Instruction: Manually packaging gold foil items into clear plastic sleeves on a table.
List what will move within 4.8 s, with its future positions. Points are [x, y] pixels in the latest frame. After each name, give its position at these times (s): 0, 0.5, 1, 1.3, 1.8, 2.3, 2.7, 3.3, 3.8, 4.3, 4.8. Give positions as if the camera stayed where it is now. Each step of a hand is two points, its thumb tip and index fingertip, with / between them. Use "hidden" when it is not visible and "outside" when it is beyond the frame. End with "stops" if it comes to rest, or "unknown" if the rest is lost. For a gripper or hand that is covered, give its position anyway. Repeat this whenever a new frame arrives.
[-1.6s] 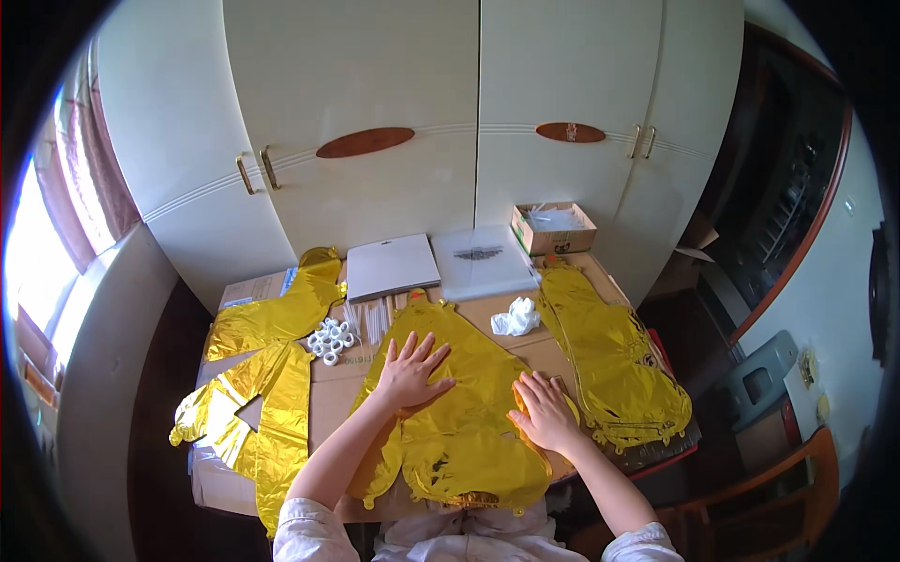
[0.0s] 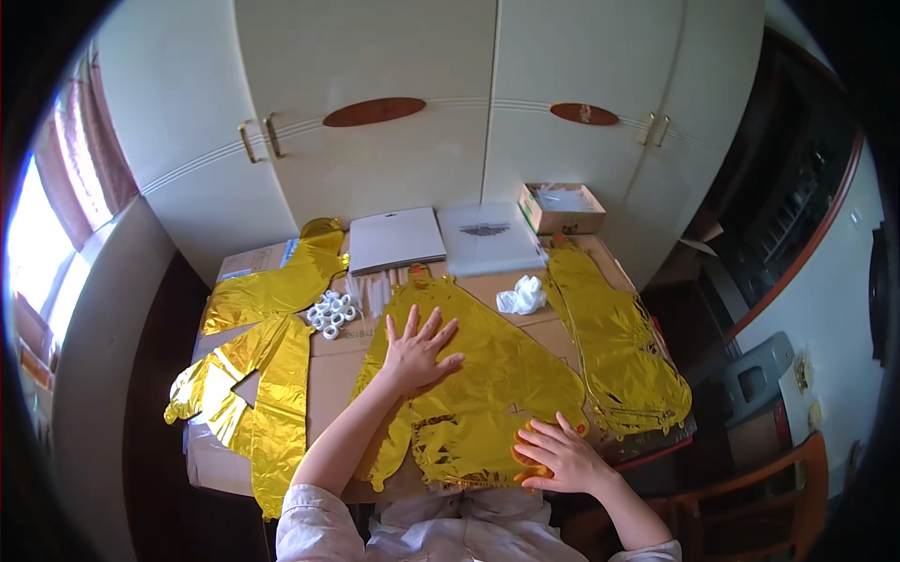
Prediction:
gold foil number balloon: [288, 287] [288, 287] [288, 287] [291, 280] [287, 281] [290, 281] [289, 283] [291, 280] [288, 262] [180, 209] [85, 231]
left hand: [461, 359]/[451, 319] [287, 315]/[280, 300] [306, 321]/[283, 300] [294, 300]/[293, 297] [289, 295]/[289, 295] [288, 301]/[292, 296] [297, 303]/[297, 300] [291, 295]/[290, 296] [271, 273]/[273, 267] [146, 195]/[144, 196] [54, 236]/[53, 244]
right hand: [522, 482]/[518, 446] [337, 333]/[332, 319] [313, 302]/[315, 302] [309, 291]/[311, 288] [291, 282]/[296, 269] [315, 300]/[315, 296] [304, 291]/[307, 290] [309, 305]/[308, 292] [310, 304]/[303, 295] [308, 311]/[302, 296] [310, 312]/[302, 280]

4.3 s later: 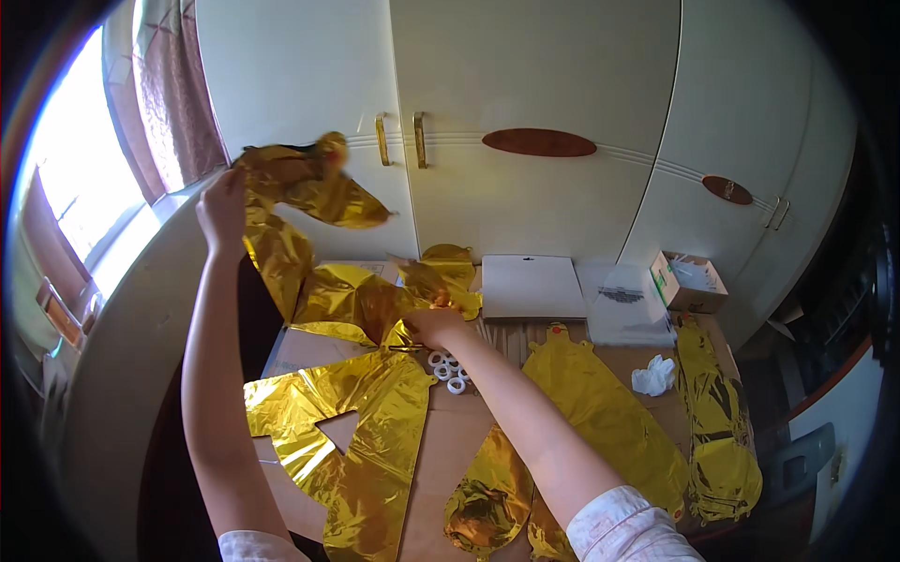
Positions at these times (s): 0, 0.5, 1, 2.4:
gold foil number balloon: [278, 194] [153, 190] [337, 311] [673, 469]
left hand: [241, 169]/[237, 169] [109, 187]/[109, 195] [244, 307]/[235, 310] [524, 543]/[539, 509]
right hand: [416, 345]/[409, 324] [418, 346]/[413, 307] [411, 296]/[417, 253] unknown

